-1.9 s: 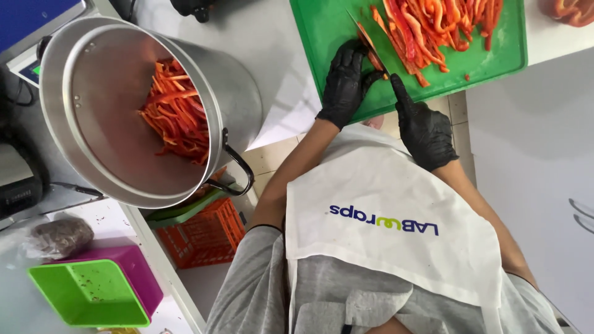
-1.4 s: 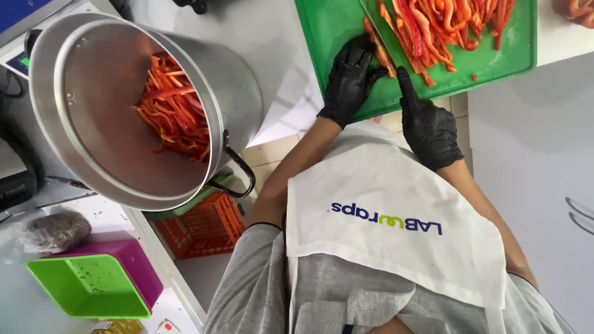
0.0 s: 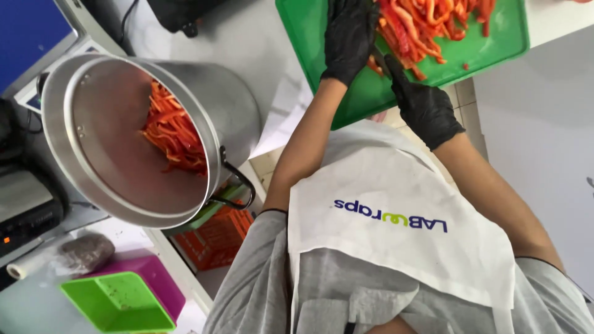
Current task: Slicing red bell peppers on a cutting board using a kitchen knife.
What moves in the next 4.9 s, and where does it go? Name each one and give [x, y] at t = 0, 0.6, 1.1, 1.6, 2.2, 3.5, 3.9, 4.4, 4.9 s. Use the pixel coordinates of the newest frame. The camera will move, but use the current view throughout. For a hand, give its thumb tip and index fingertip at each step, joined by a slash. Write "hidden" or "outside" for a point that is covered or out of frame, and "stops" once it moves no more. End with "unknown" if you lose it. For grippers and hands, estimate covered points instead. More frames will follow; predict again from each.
kitchen knife with black handle: [378, 54] [369, 49] [376, 56] [374, 56] [387, 42] outside [465, 2] outside outside
pile of red pepper strips: [429, 23] [429, 23] [429, 23] [429, 23] [450, 40] outside stops
left hand: [375, 12]/outside [358, 75]/[364, 57] [357, 75]/[363, 61] [359, 83]/[369, 68] [367, 77]/[374, 61] [396, 65]/[389, 50] [392, 81]/[388, 67] [389, 80]/[388, 67] [372, 84]/[376, 69]
right hand: [397, 91]/[393, 60] [396, 105]/[395, 71] [403, 117]/[404, 78] [410, 117]/[397, 78] [407, 80]/[411, 51] [579, 23]/[582, 30] [477, 52]/[490, 54] [495, 16]/[507, 14] outside

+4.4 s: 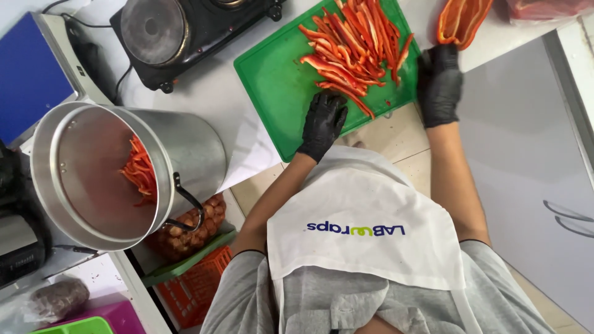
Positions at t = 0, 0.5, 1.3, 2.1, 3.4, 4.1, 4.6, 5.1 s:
kitchen knife with black handle: [431, 24] outside [332, 43] [255, 57] [317, 59] [326, 95] [327, 96] [324, 84]
red bell pepper half: [462, 19] [459, 12] [311, 94] [310, 106] [309, 101] [302, 90] [305, 89] [310, 88]
red bell pepper half: hidden hidden hidden outside [435, 21] stops
left hand: [345, 109]/[343, 99] [330, 112]/[330, 98] [315, 123]/[316, 92] [272, 85]/[286, 80] [326, 112]/[320, 90] [315, 112]/[315, 93] [312, 108]/[315, 96] [323, 108]/[326, 99]
right hand: [419, 57]/[427, 55] [478, 23]/[477, 14] [353, 90]/[351, 73] outside [345, 114]/[344, 97] [350, 133]/[356, 128] [355, 133]/[363, 129] [347, 114]/[362, 122]

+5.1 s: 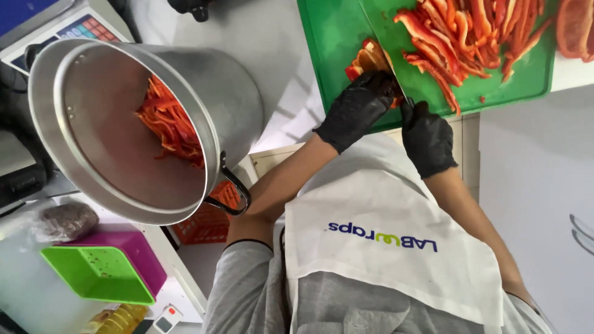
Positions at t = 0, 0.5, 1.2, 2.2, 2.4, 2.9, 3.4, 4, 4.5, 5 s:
kitchen knife with black handle: [388, 63] [401, 75] [397, 88] [398, 69] [398, 93] [383, 71] [396, 69] [385, 92] [381, 79] [399, 73]
red bell pepper half: [373, 69] [376, 72] [373, 75] [366, 85] [369, 81] [370, 79] [365, 84] [365, 83] [366, 78] [367, 79]
left hand: [383, 101]/[389, 89] [378, 100]/[391, 86] [380, 101]/[385, 90] [381, 108]/[381, 87] [379, 107]/[380, 93] [381, 109]/[383, 102] [368, 114]/[379, 100] [368, 111]/[380, 98] stops
right hand: [407, 111]/[418, 122] [422, 118]/[433, 123] [420, 139]/[431, 140] [417, 121]/[427, 125] [419, 132]/[432, 134] [406, 121]/[418, 126] [414, 117]/[425, 117] [407, 137]/[423, 133] [401, 126]/[416, 131] [412, 118]/[425, 121]

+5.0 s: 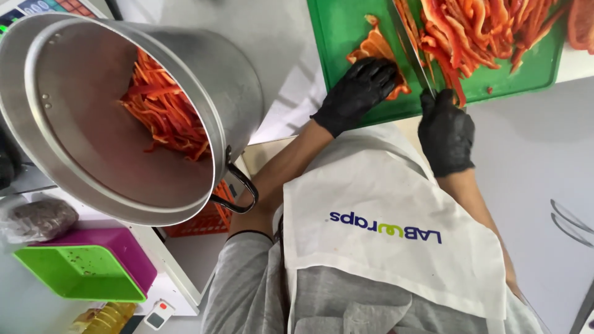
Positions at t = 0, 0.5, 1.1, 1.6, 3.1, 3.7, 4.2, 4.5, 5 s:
kitchen knife with black handle: [414, 51] [407, 80] [398, 73] [397, 75] [409, 59] [427, 53] [407, 62] [422, 91] [409, 79]
right hand: [425, 101]/[438, 104] [429, 129]/[445, 135] [417, 127]/[436, 129] [412, 127]/[431, 133] [427, 104]/[440, 103] [438, 96]/[456, 98] [425, 104]/[444, 98] [436, 126]/[448, 127] [426, 127]/[443, 126]

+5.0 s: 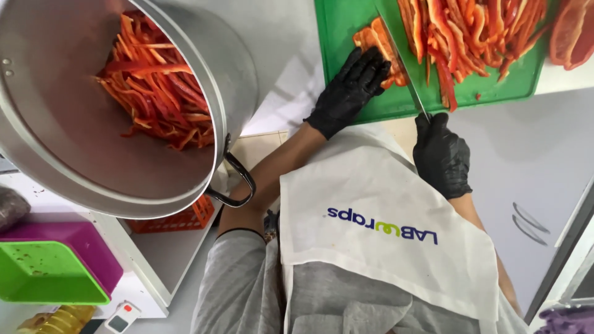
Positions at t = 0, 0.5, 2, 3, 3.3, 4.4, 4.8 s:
kitchen knife with black handle: [407, 74] [392, 55] [401, 56] [393, 74] [390, 73] [422, 45] [402, 76]
right hand: [421, 123]/[436, 122] [408, 102]/[416, 104] [408, 101]/[422, 102] [407, 121]/[423, 121] [402, 119]/[418, 120] [427, 89]/[436, 92] [413, 119]/[425, 122]

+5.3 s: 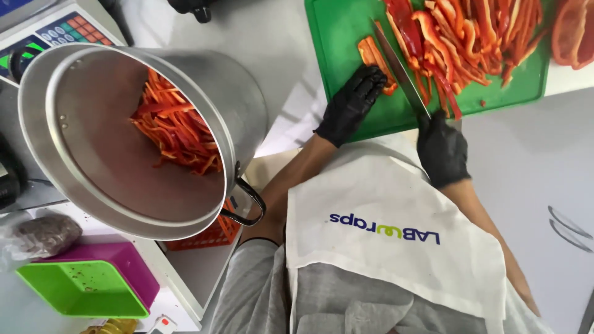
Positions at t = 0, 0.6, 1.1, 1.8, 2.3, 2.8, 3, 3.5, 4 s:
kitchen knife with black handle: [405, 79] [398, 79] [404, 87] [398, 75] [398, 67] [394, 87] [393, 88] [387, 106] [414, 78]
red bell pepper half: [376, 63] [377, 59] [382, 58] [386, 65] [377, 69] [379, 68] [378, 71] [373, 74] [380, 77]
right hand: [421, 120]/[432, 121] [413, 125]/[428, 123] [416, 126]/[435, 118] [408, 114]/[422, 113] [412, 106]/[427, 104] [407, 130]/[422, 128] [405, 130]/[418, 131] [398, 144]/[410, 140] [418, 123]/[431, 125]

